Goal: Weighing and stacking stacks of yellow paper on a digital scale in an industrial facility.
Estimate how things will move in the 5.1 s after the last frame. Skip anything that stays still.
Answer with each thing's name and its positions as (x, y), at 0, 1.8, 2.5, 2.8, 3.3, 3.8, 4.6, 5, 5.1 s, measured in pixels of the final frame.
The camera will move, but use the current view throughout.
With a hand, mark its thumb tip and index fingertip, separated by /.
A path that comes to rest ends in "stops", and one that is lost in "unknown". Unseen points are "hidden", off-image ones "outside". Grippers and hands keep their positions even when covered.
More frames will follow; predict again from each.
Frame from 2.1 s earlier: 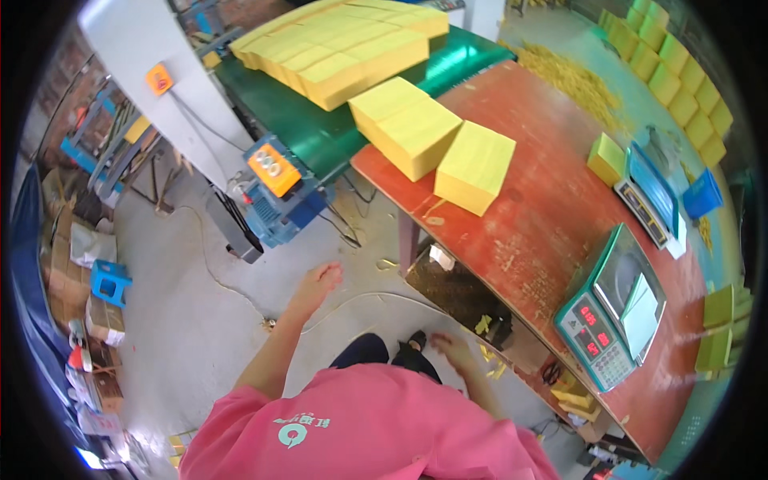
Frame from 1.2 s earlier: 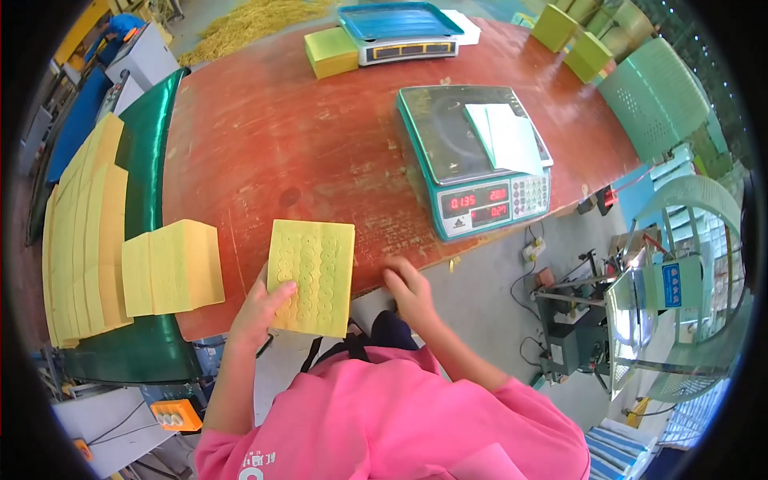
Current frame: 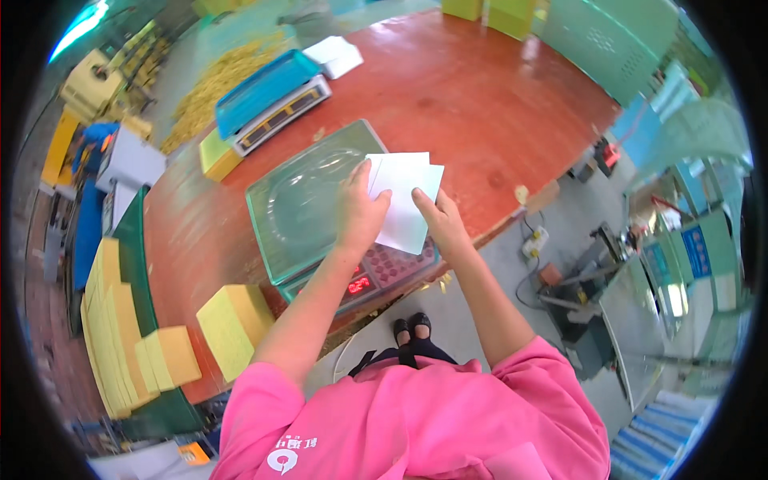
thick stack of yellow paper: (236, 328) (236, 328) (236, 328) (240, 327) (284, 351) (269, 275) (302, 187) (304, 181) (304, 181)
bunch of white paper sheets: (402, 199) (332, 51) stops
left hand: (386, 195)/(364, 166) (494, 221)/(495, 187) (466, 248)/(457, 212) (211, 324)/(192, 320) (257, 350)/(230, 337) (263, 300)/(262, 276) (242, 319)/(240, 310) (186, 360)/(159, 355) (191, 362)/(163, 351)
right hand: (413, 195)/(409, 188) (540, 207)/(539, 206) (517, 239)/(513, 236) (434, 319)/(428, 318) (321, 347)/(309, 350) (310, 348)/(286, 276) (328, 198)/(291, 165) (248, 325)/(215, 302) (243, 343)/(212, 322)

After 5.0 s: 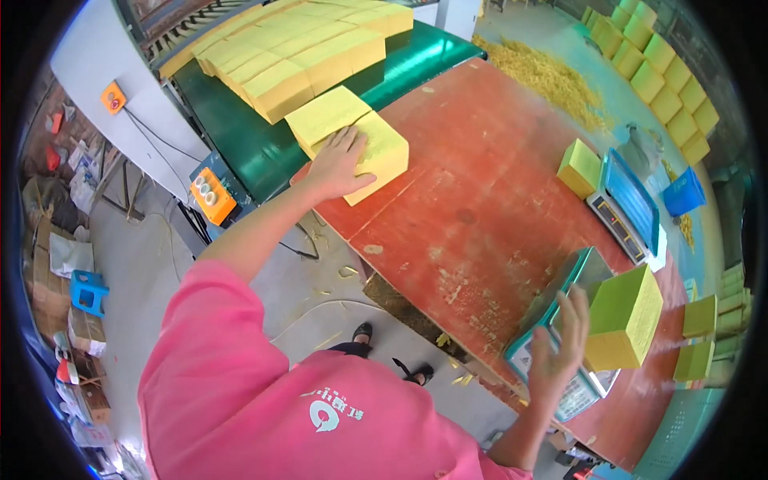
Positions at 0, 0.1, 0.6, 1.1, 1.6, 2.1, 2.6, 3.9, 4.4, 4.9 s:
thick stack of yellow paper: (370, 157) (379, 163) (430, 269) (400, 274) (384, 257) (442, 329) (447, 303) (362, 180) (345, 163) (345, 163)
left hand: (371, 177)/(361, 133) (376, 188)/(375, 142) (370, 261)/(374, 227) (362, 266)/(386, 273) (359, 246)/(383, 253) (419, 331)/(416, 262) (418, 298)/(427, 269) (351, 171)/(359, 156) (596, 288)/(588, 278) (596, 235)/(582, 231)
right hand: (540, 334)/(563, 297) (519, 331)/(540, 294) (451, 288)/(468, 270) (416, 303)/(447, 289) (447, 344)/(442, 331) (457, 349)/(441, 329) (447, 347)/(453, 328) (444, 298)/(450, 290) (498, 367)/(498, 353) (495, 392)/(489, 373)

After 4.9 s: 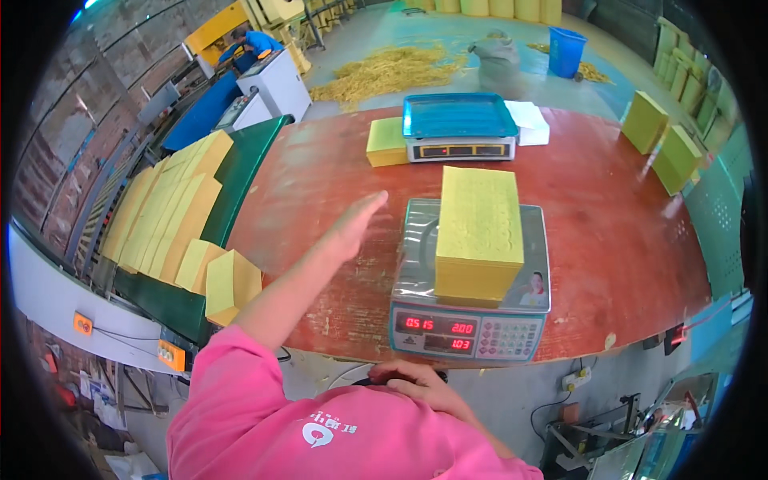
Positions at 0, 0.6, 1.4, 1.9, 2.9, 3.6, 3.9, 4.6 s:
thick stack of yellow paper: (479, 234) (479, 234) (479, 234) (479, 234) (482, 231) (526, 265) (484, 237) (477, 261)
thick stack of yellow paper: (233, 287) (233, 287) (233, 287) (233, 287) (233, 287) (233, 287) (233, 287) (264, 288)
short stack of yellow paper: (386, 142) (386, 142) (366, 212) (366, 190) (371, 146) stops
left hand: (384, 195)/(389, 198) (372, 132)/(370, 135) (369, 195)/(373, 179) (373, 223)/(380, 202) (454, 196)/(459, 209) (521, 241)/(517, 245) (467, 209)/(444, 207) (241, 296)/(253, 294)
right hand: (391, 384)/(377, 371) (357, 347)/(353, 330) (357, 336)/(356, 325) (367, 339)/(362, 331) (439, 370)/(426, 358) (555, 305)/(556, 285) (533, 259)/(527, 245) (299, 322)/(299, 309)

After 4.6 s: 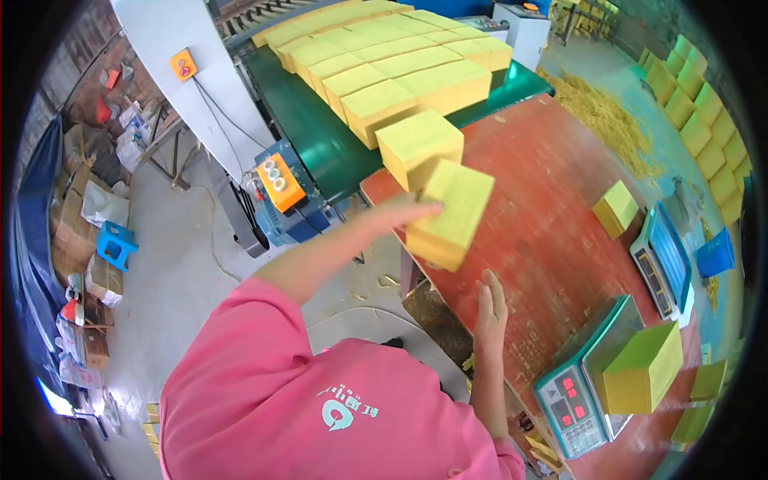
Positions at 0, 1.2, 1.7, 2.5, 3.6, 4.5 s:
thick stack of yellow paper: (450, 214) (622, 331) (688, 344) (683, 339) stops
left hand: (441, 208)/(439, 211) (572, 314)/(581, 303) (704, 334)/(686, 320) (699, 327)/(680, 319) (694, 334)/(684, 322) (684, 298)/(667, 314)
right hand: (486, 293)/(487, 277) (596, 397)/(601, 372) (675, 383)/(669, 373) (665, 388)/(665, 373) (643, 389)/(655, 377) (655, 395)/(660, 380)

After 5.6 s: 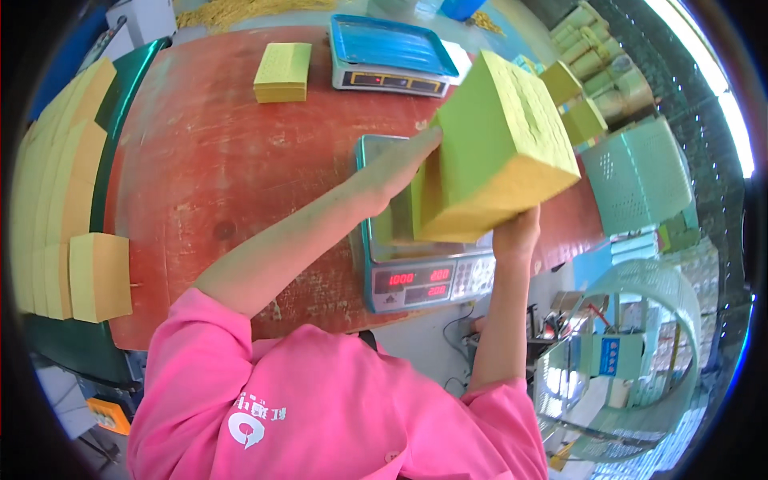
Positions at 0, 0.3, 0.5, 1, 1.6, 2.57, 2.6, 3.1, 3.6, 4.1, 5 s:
thick stack of yellow paper: (454, 214) (457, 215) (457, 215) (457, 215) (457, 215) (457, 215) (457, 215) (457, 215) (457, 215) (457, 215) (468, 189)
thick stack of yellow paper: (504, 138) (515, 152) (515, 152) (515, 152) (504, 138) (489, 137) (488, 137) (484, 132) (455, 114) (197, 280) (337, 321)
left hand: (441, 131)/(448, 137) (377, 115)/(374, 120) (306, 113)/(302, 119) (339, 123)/(322, 126) (488, 38)/(462, 43) (465, 67)/(453, 81) (463, 66)/(452, 81) (431, 62)/(426, 74) (377, 68)/(397, 66) (148, 258)/(161, 246) (466, 167)/(446, 169)
right hand: (520, 193)/(518, 174) (545, 203)/(525, 181) (549, 225)/(528, 206) (543, 235)/(524, 225) (534, 222)/(520, 211) (502, 196)/(492, 172) (500, 196)/(491, 173) (492, 185)/(492, 161) (495, 159)/(501, 127) (259, 295)/(235, 272) (507, 221)/(490, 202)

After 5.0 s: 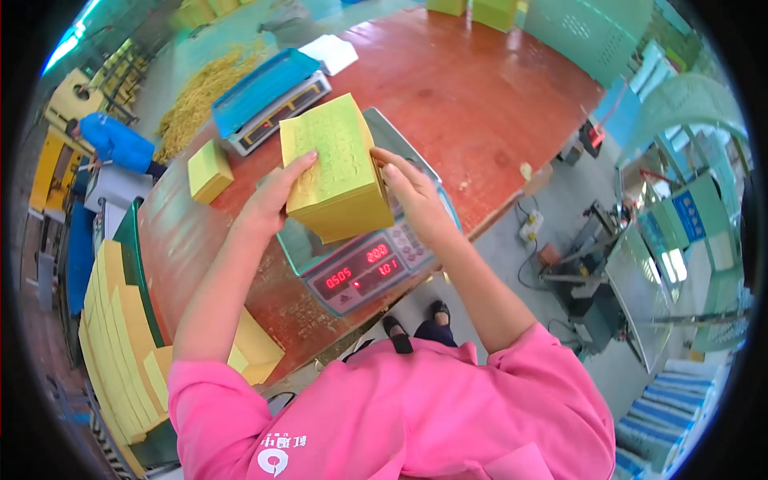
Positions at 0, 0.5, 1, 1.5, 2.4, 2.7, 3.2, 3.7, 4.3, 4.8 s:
thick stack of yellow paper: (336, 168) (497, 189) (514, 124) (456, 138) (458, 144) stops
thick stack of yellow paper: (252, 348) (252, 348) (252, 348) (252, 348) (259, 347) (281, 364) (266, 328) (254, 322) (287, 175) (299, 196)
left hand: (314, 154)/(324, 161) (493, 180)/(473, 157) (479, 150)/(490, 142) (454, 186)/(472, 178) (244, 345)/(249, 333) (260, 370)/(254, 345) (249, 361)/(224, 335) (278, 363)/(265, 345) (285, 201)/(303, 173) (161, 348)/(150, 354)
right hand: (398, 165)/(384, 157) (544, 193)/(519, 185) (576, 128)/(551, 122) (474, 148)/(464, 131) (339, 367)/(332, 367) (315, 377)/(309, 356) (314, 349)/(296, 312) (294, 350)/(275, 310) (335, 167)/(319, 148) (349, 163)/(326, 147)

